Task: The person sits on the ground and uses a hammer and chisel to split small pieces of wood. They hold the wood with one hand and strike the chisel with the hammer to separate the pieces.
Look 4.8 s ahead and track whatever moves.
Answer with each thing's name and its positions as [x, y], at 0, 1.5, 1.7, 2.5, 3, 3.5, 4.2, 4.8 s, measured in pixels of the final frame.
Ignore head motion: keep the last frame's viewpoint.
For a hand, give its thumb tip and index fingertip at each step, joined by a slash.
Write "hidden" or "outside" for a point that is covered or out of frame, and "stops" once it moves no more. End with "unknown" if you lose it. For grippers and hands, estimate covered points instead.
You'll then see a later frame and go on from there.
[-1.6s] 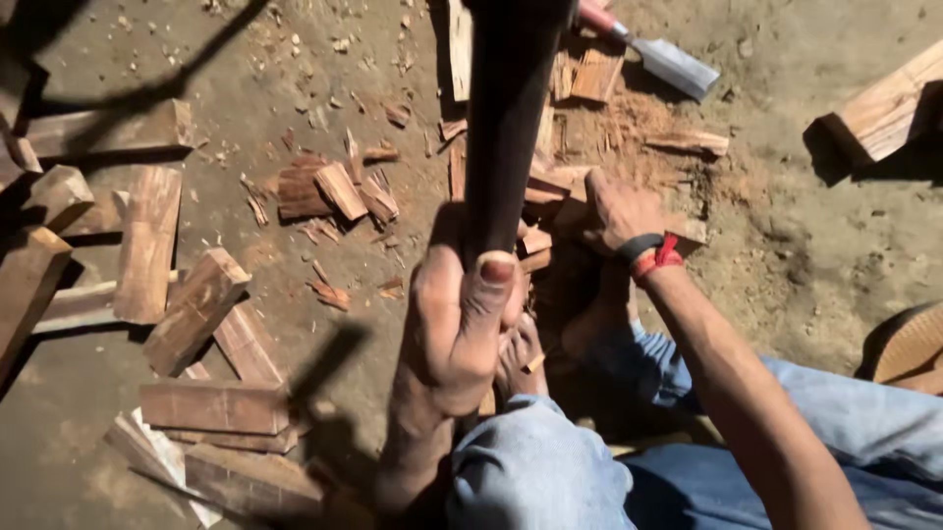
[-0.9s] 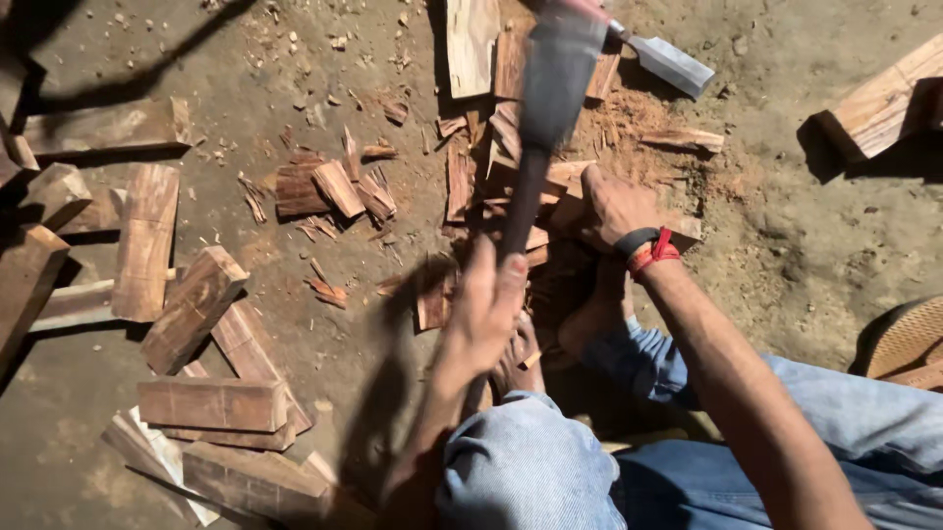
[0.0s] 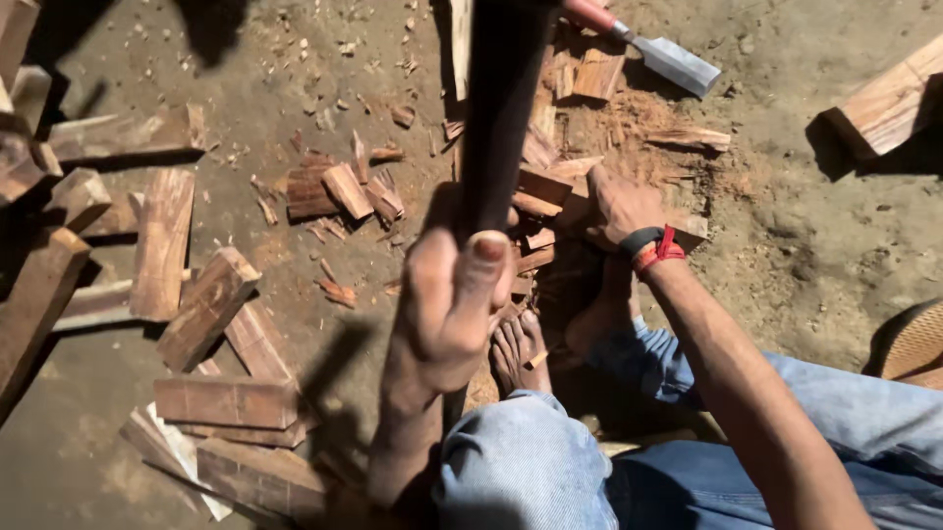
adze-like hammer with dark wooden handle: [494, 147] [506, 259] [485, 266] [501, 269] [470, 255] [497, 229] [489, 194] [519, 206]
notched reddish wooden block: [607, 206] [583, 175] [583, 175] [583, 175] [583, 175] [621, 191] stops
thin pointed wood sliver: hidden hidden [540, 154] [597, 129] stops
rough split wood chunk: hidden [527, 117] [559, 115] stops
left hand: [477, 263]/[487, 279] [502, 303]/[481, 290] [489, 308]/[495, 319] [502, 309]/[508, 318] [472, 287]/[488, 295] [500, 279]/[504, 285] [491, 271]/[494, 265] [520, 256]/[513, 255]
right hand: [591, 230]/[607, 187] [543, 133]/[562, 143] [583, 150]/[581, 131] [537, 138]/[545, 153] [601, 180]/[605, 167] [644, 221]/[648, 183] [622, 223]/[631, 180] [620, 219]/[623, 177]

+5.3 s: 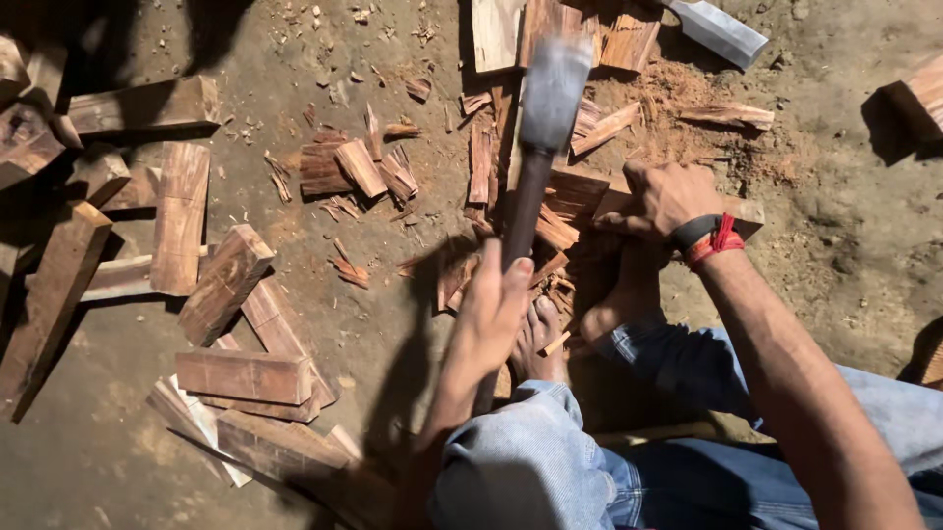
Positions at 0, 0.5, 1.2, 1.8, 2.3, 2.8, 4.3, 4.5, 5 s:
adze-like hammer with dark wooden handle: [528, 206] [526, 221] [504, 190] [497, 222] [523, 249] [519, 255] [506, 183] [512, 182] [502, 177]
notched reddish wooden block: [628, 202] [628, 204] [632, 205] [631, 202] [635, 199] [604, 199] [601, 194] stops
left hand: [529, 253]/[520, 250] [526, 258]/[518, 255] [498, 265]/[497, 271] [500, 267]/[505, 272] [516, 277]/[514, 273] [518, 301]/[519, 310] [509, 248]/[517, 246] [517, 237]/[521, 227] [504, 247]/[504, 247]
right hand: [627, 220]/[637, 167] [614, 226]/[644, 182] [605, 218]/[638, 187] [611, 225]/[643, 181] [612, 220]/[623, 154] [618, 209]/[623, 156] [647, 221]/[646, 152] [645, 216]/[644, 155] [633, 221]/[651, 170]

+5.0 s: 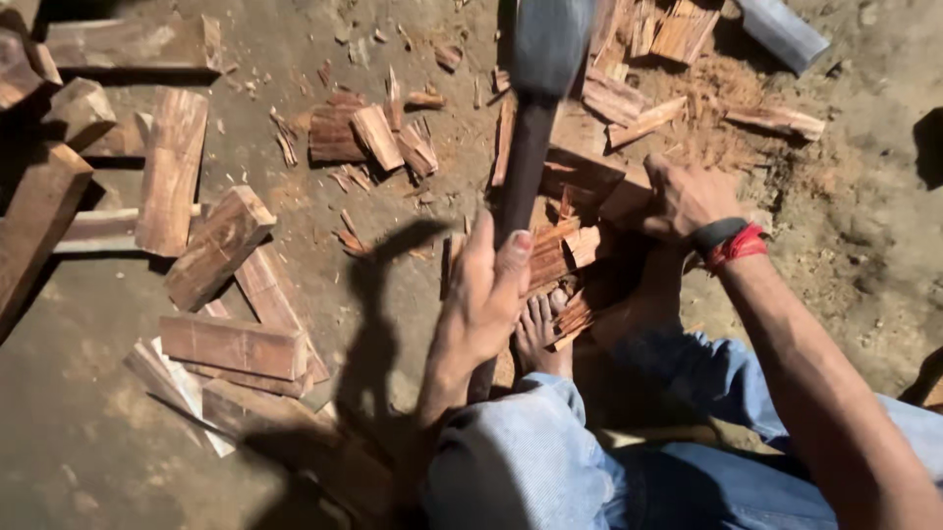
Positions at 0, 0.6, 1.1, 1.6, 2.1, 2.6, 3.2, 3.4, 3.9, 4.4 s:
adze-like hammer with dark wooden handle: [525, 169] [513, 173] [532, 178] [537, 175] [528, 180] [533, 183] [536, 225] [529, 217] [515, 181] [556, 181]
notched reddish wooden block: [634, 194] [635, 193] [637, 194] [633, 190] [633, 188] [632, 187] [628, 188] [633, 172] [629, 177] [621, 174]
left hand: [521, 243]/[517, 241] [508, 263]/[509, 266] [524, 255]/[520, 259] [537, 248]/[533, 255] [530, 233]/[534, 241] [533, 236]/[536, 245] [535, 255]/[531, 253] [528, 262]/[526, 269] [512, 258]/[520, 268] [555, 263]/[547, 274]
right hand: [639, 222]/[663, 173] [650, 232]/[660, 169] [645, 221]/[658, 164] [640, 221]/[653, 158] [641, 218]/[655, 151] [639, 218]/[653, 161] [639, 208]/[649, 153] [637, 192]/[635, 129] [632, 204]/[647, 146] [627, 208]/[645, 158]

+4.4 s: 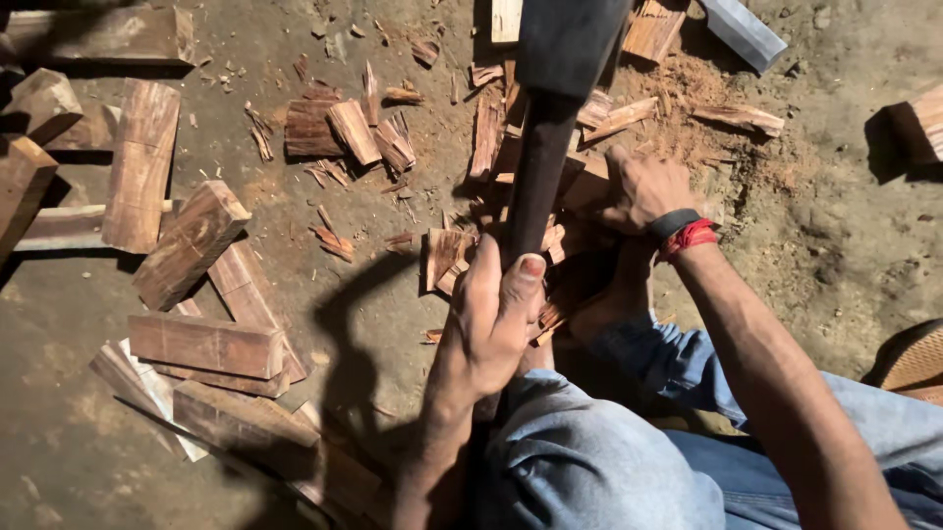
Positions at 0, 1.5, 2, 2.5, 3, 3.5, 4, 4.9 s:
adze-like hammer with dark wooden handle: [535, 184] [539, 181] [525, 180] [524, 191] [517, 195] [540, 196] [530, 207] [517, 169]
left hand: [535, 265]/[528, 276] [536, 252]/[531, 261] [521, 243]/[523, 260] [525, 250]/[523, 268] [524, 248]/[522, 262] [535, 251]/[529, 246] [526, 253]/[525, 259] [510, 251]/[510, 261]

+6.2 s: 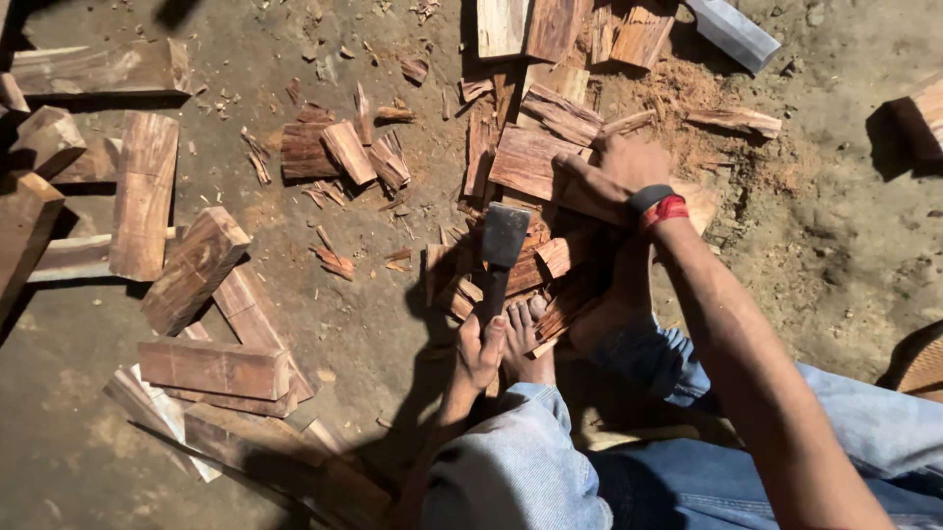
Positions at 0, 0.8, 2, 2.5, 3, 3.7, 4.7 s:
adze-like hammer with dark wooden handle: [495, 291] [542, 205] [524, 187] [522, 198] [543, 213] [484, 255] [486, 240]
notched reddish wooden block: [597, 180] [601, 183] [594, 192] [596, 185] [597, 185] [596, 179] [636, 168]
left hand: [500, 320]/[498, 333] [545, 244]/[543, 249] [523, 260]/[525, 263] [521, 250]/[522, 265] [538, 261]/[537, 251] [488, 289]/[481, 287] [484, 273]/[494, 279]
right hand: [566, 156]/[619, 158] [609, 211]/[616, 153] [606, 220]/[614, 159] [604, 218]/[614, 164] [605, 216]/[614, 152] [606, 188]/[595, 129] [627, 194]/[630, 125]

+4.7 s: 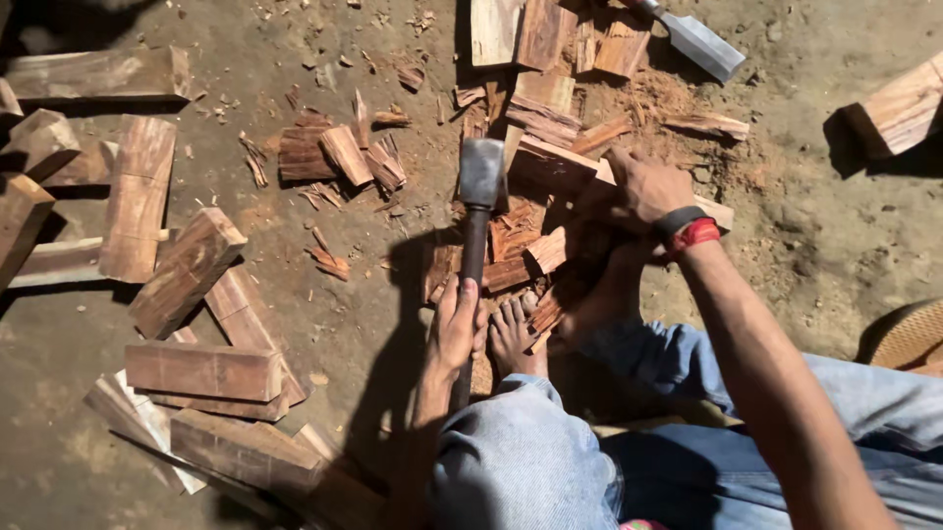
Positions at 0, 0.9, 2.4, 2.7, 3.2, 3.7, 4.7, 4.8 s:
adze-like hammer with dark wooden handle: [474, 250] [465, 158] [526, 164] [541, 206] [539, 199] [507, 174] [523, 133] [519, 187]
notched reddish wooden block: [616, 183] [606, 191] [609, 188] [604, 188] [600, 191] stops
left hand: [473, 282]/[483, 288] [462, 254]/[481, 239] [518, 254]/[510, 256] [546, 235]/[524, 221] [544, 237]/[527, 221] [504, 230]/[499, 211] [498, 243]/[486, 220] [508, 234]/[496, 239]
right hand: [608, 207]/[609, 142] [598, 220]/[608, 161] [599, 224]/[613, 168] [606, 202]/[605, 162] [592, 225]/[607, 176] [588, 221]/[601, 172] [592, 221]/[605, 170] [592, 224]/[604, 178]

